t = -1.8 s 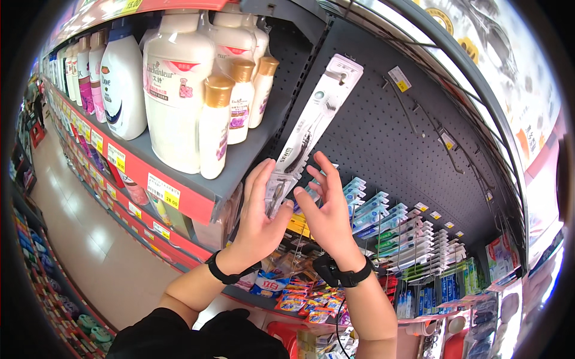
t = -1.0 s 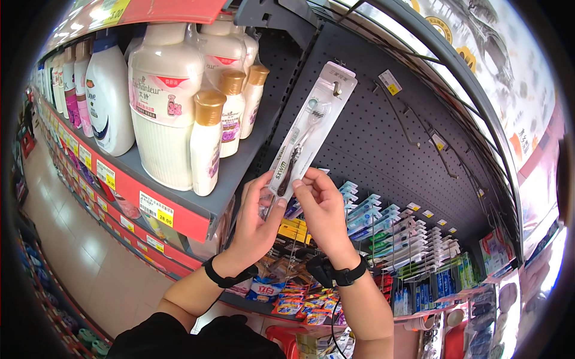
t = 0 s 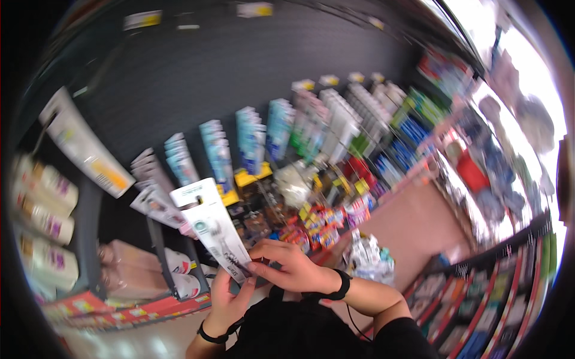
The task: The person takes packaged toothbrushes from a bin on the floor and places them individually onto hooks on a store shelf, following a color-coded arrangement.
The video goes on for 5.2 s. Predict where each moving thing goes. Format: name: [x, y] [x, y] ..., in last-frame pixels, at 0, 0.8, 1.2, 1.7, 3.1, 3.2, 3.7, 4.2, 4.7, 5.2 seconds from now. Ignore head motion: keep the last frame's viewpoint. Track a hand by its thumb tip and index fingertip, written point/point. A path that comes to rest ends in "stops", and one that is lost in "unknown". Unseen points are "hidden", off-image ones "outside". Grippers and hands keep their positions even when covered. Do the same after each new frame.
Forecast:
black toothbrush in white pack: [214, 229] [376, 267] [386, 268] [382, 267] [375, 266] stops
yellow toothbrush in white pack: [85, 145] [85, 145] [85, 145] [85, 145] [85, 145] [85, 145] [85, 145] [85, 145] [85, 145] [73, 184]
left hand: [252, 277]/[247, 260] [362, 280]/[356, 277] [370, 274]/[363, 273] [372, 272]/[365, 269] [342, 263]/[335, 273] [333, 258]/[323, 274] [277, 235]/[280, 261] [147, 225]/[129, 211] [144, 206]/[110, 191] [135, 230]/[126, 215]
right hand: [256, 263]/[250, 255] [364, 279]/[371, 273] [381, 280]/[390, 273] [382, 279]/[387, 273] [386, 268]/[385, 276] [380, 263]/[375, 274] [355, 239]/[361, 254] [242, 227]/[233, 215] [134, 184]/[129, 143] [130, 220]/[123, 207]

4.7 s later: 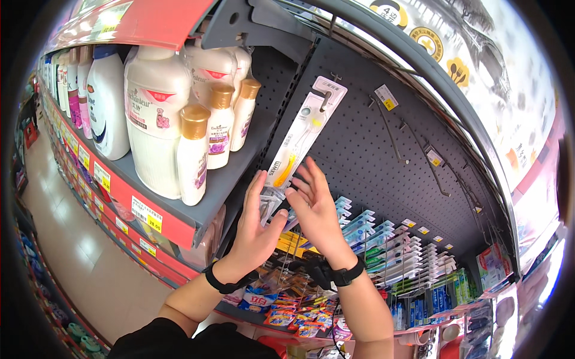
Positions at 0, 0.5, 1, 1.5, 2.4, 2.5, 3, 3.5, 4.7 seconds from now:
yellow toothbrush in white pack: [305, 132] [302, 159] [283, 225] [339, 320] outside outside outside outside outside
left hand: [279, 210]/[264, 171] [276, 225]/[274, 206] [272, 298]/[270, 272] [295, 341]/[297, 334] outside outside outside outside outside
right hand: [290, 190]/[308, 160] [285, 217]/[286, 203] [283, 300]/[285, 281] [311, 340]/[308, 339] outside outside outside outside outside

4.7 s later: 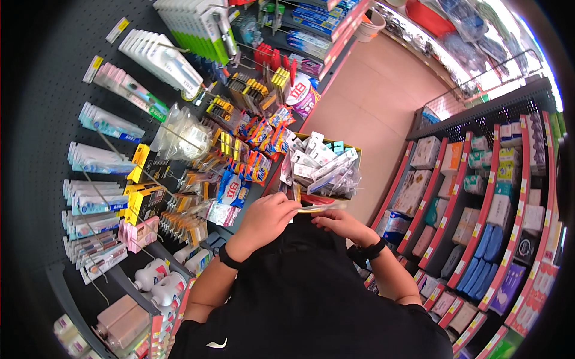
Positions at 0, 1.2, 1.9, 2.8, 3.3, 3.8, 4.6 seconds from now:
yellow toothbrush in white pack: [316, 208] [333, 193] [334, 196] [321, 196] stops
left hand: [295, 210]/[297, 205] [324, 196]/[322, 195] [326, 200]/[328, 197] [307, 191]/[308, 188] [304, 189]/[304, 184] [279, 160]/[297, 168] [216, 166]/[218, 196]
right hand: [319, 218]/[313, 215] [330, 191]/[321, 193] [329, 193]/[319, 195] [318, 187]/[312, 190] [325, 191]/[316, 193] [340, 201]/[332, 203] [347, 168]/[354, 195]

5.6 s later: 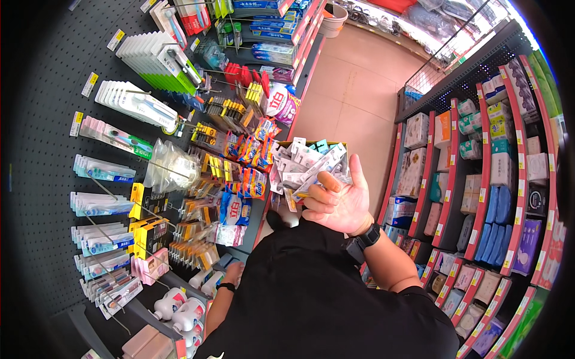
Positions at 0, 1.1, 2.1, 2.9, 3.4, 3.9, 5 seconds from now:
yellow toothbrush in white pack: [315, 196] [315, 196] [311, 200] [280, 185] [263, 178] [215, 206] [129, 279]
left hand: [244, 262]/[245, 262] [251, 213]/[254, 215] [295, 198]/[293, 197] [250, 211]/[253, 210] [276, 229]/[276, 226] [236, 258]/[238, 253] [175, 324]/[171, 317]
right hand: [354, 152]/[342, 188] [355, 180]/[357, 195] [325, 197]/[318, 184] [318, 195]/[310, 190] [280, 200]/[277, 202] [237, 229]/[237, 229] [165, 309]/[164, 305]

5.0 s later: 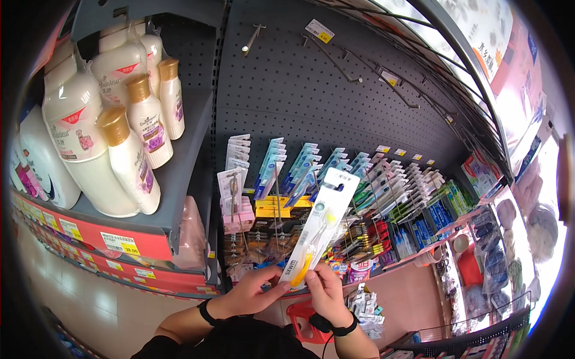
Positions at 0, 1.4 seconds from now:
yellow toothbrush in white pack: [319, 229] [250, 145]
left hand: [289, 285]/[288, 278] [245, 241]/[249, 229]
right hand: [307, 272]/[301, 268] [265, 225]/[259, 215]

